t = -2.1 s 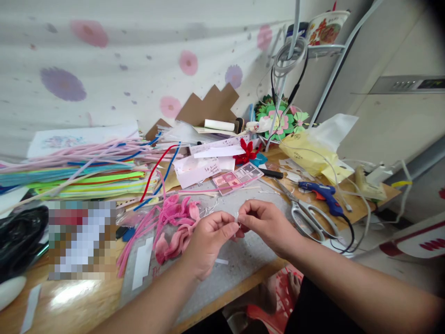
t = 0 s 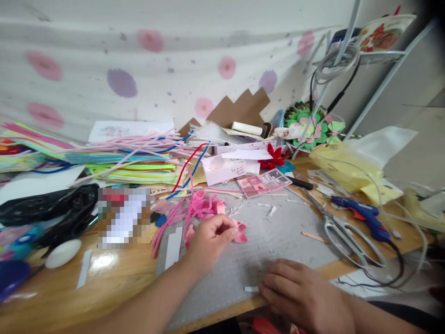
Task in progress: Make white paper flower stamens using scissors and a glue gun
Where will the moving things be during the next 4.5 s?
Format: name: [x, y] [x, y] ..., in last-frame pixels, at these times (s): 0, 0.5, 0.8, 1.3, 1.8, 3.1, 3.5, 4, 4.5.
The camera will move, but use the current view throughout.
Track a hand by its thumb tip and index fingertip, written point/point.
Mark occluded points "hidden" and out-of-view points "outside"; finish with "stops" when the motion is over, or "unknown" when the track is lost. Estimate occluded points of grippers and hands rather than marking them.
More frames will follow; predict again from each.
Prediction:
blue hot glue gun: [363, 212] [363, 212] [363, 212] [363, 212] [363, 212] [363, 212] [367, 207] [372, 201] [322, 212]
small white paper strip: [252, 289] [260, 259] [265, 241] [256, 226] [251, 224] [259, 232] [261, 228] [255, 223] [247, 216]
left hand: [238, 229]/[236, 235] [243, 236]/[241, 240] [258, 244]/[259, 248] [252, 233]/[251, 240] [247, 231]/[246, 236] [251, 235]/[253, 242] [250, 233]/[253, 240] [247, 227]/[250, 235] [242, 224]/[246, 231]
right hand: [273, 309]/[260, 297] [273, 285]/[269, 292] [264, 241]/[260, 248] [259, 223]/[259, 228] [252, 226]/[253, 226] [258, 227]/[262, 233] [328, 210]/[331, 213] [377, 210]/[376, 212] [318, 240]/[308, 221]

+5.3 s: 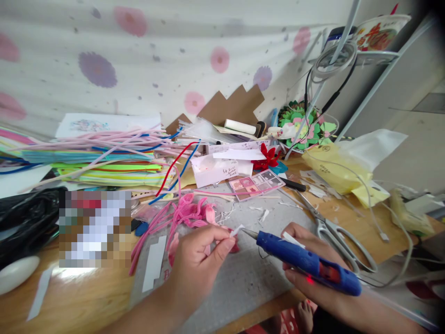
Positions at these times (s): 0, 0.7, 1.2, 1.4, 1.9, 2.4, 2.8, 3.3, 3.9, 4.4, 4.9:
blue hot glue gun: [306, 261] [308, 259] [308, 259] [308, 255] [371, 207] [357, 210] [354, 214] stops
small white paper strip: [236, 231] [236, 235] [239, 234] [240, 233] [241, 232] [242, 232] [238, 230] [233, 240] [236, 233] [239, 236] [241, 237]
right hand: [289, 270]/[288, 268] [295, 269]/[305, 285] [294, 268]/[302, 276] [298, 264]/[301, 267] [350, 210]/[363, 216] [355, 207]/[358, 215] [309, 224]/[301, 222] [230, 244]/[233, 247] [249, 236]/[252, 225] [243, 236]/[243, 235] [245, 235]/[245, 236]

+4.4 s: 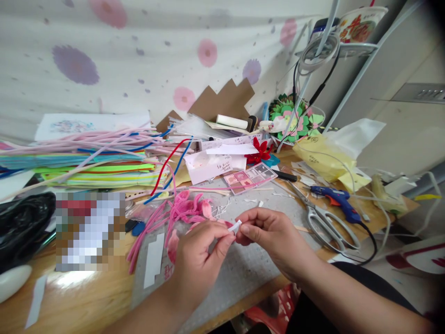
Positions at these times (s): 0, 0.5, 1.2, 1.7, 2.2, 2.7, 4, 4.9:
small white paper strip: [234, 226] [236, 227] [234, 230] [235, 231] [232, 231] [233, 238] [234, 235] [229, 250]
right hand: [238, 227]/[237, 226] [240, 225]/[240, 226] [233, 223]/[236, 233] [233, 227]/[239, 232] [231, 232]/[239, 234] [236, 230]/[238, 239] [235, 239]/[235, 241] [242, 238]/[237, 243]

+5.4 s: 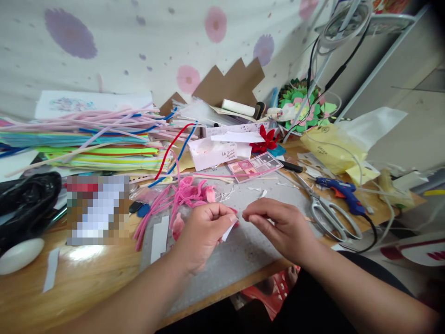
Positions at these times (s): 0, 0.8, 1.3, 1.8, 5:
small white paper strip: [227, 231] [230, 228] [238, 218] stops
right hand: [248, 216]/[243, 219] [245, 215]/[234, 215] [245, 215]/[239, 219] [244, 218]/[238, 222] [290, 297]/[291, 311]

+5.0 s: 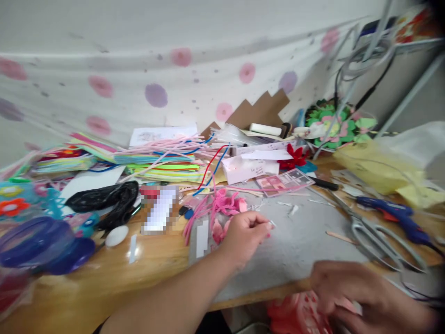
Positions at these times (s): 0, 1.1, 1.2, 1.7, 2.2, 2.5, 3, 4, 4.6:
small white paper strip: [272, 224] [271, 224] [271, 223] [280, 233] [281, 235] [286, 240] [287, 237] [287, 236] [290, 238]
left hand: [274, 226]/[273, 230] [272, 225]/[272, 231] [272, 225]/[273, 232] [274, 235]/[278, 244] [276, 237]/[280, 245] [280, 239]/[286, 245] [278, 235]/[280, 248] [279, 236]/[282, 247] [285, 239]/[287, 246]
right hand: [329, 304]/[330, 314] [313, 305]/[324, 318] [305, 258]/[308, 270] [281, 235]/[277, 235] [286, 233]/[286, 240] [287, 239]/[294, 244] [295, 238]/[289, 239] [292, 234]/[286, 239] [291, 236]/[295, 244]

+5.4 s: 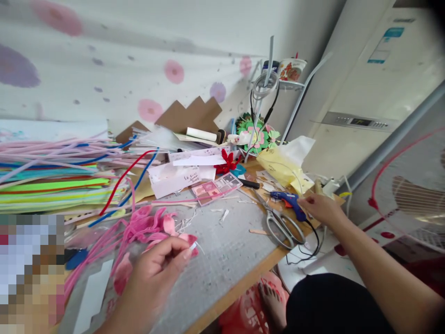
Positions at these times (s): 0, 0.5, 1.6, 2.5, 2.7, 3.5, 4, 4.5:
blue hot glue gun: [290, 200] [302, 189] [247, 246] [270, 220] [299, 187] [280, 204] stops
small white paper strip: [194, 246] [191, 247] [191, 252] [195, 248] [191, 249] [194, 254] stops
thin rolled white paper stem: [201, 250] [199, 251] [198, 257] [199, 253] [197, 254] [198, 262] hidden hidden
left hand: [192, 248]/[192, 258] [186, 248]/[188, 255] [187, 254]/[192, 250] [187, 250]/[191, 252] [188, 246]/[189, 253] [189, 251]/[193, 262] [190, 256]/[195, 264] [189, 260]/[195, 268]
right hand: [297, 201]/[305, 207] [299, 200]/[300, 198] [239, 262]/[239, 249] [259, 232]/[261, 227] [290, 191]/[296, 197] [198, 253]/[195, 255] [196, 253]/[196, 257] [195, 255]/[198, 259]

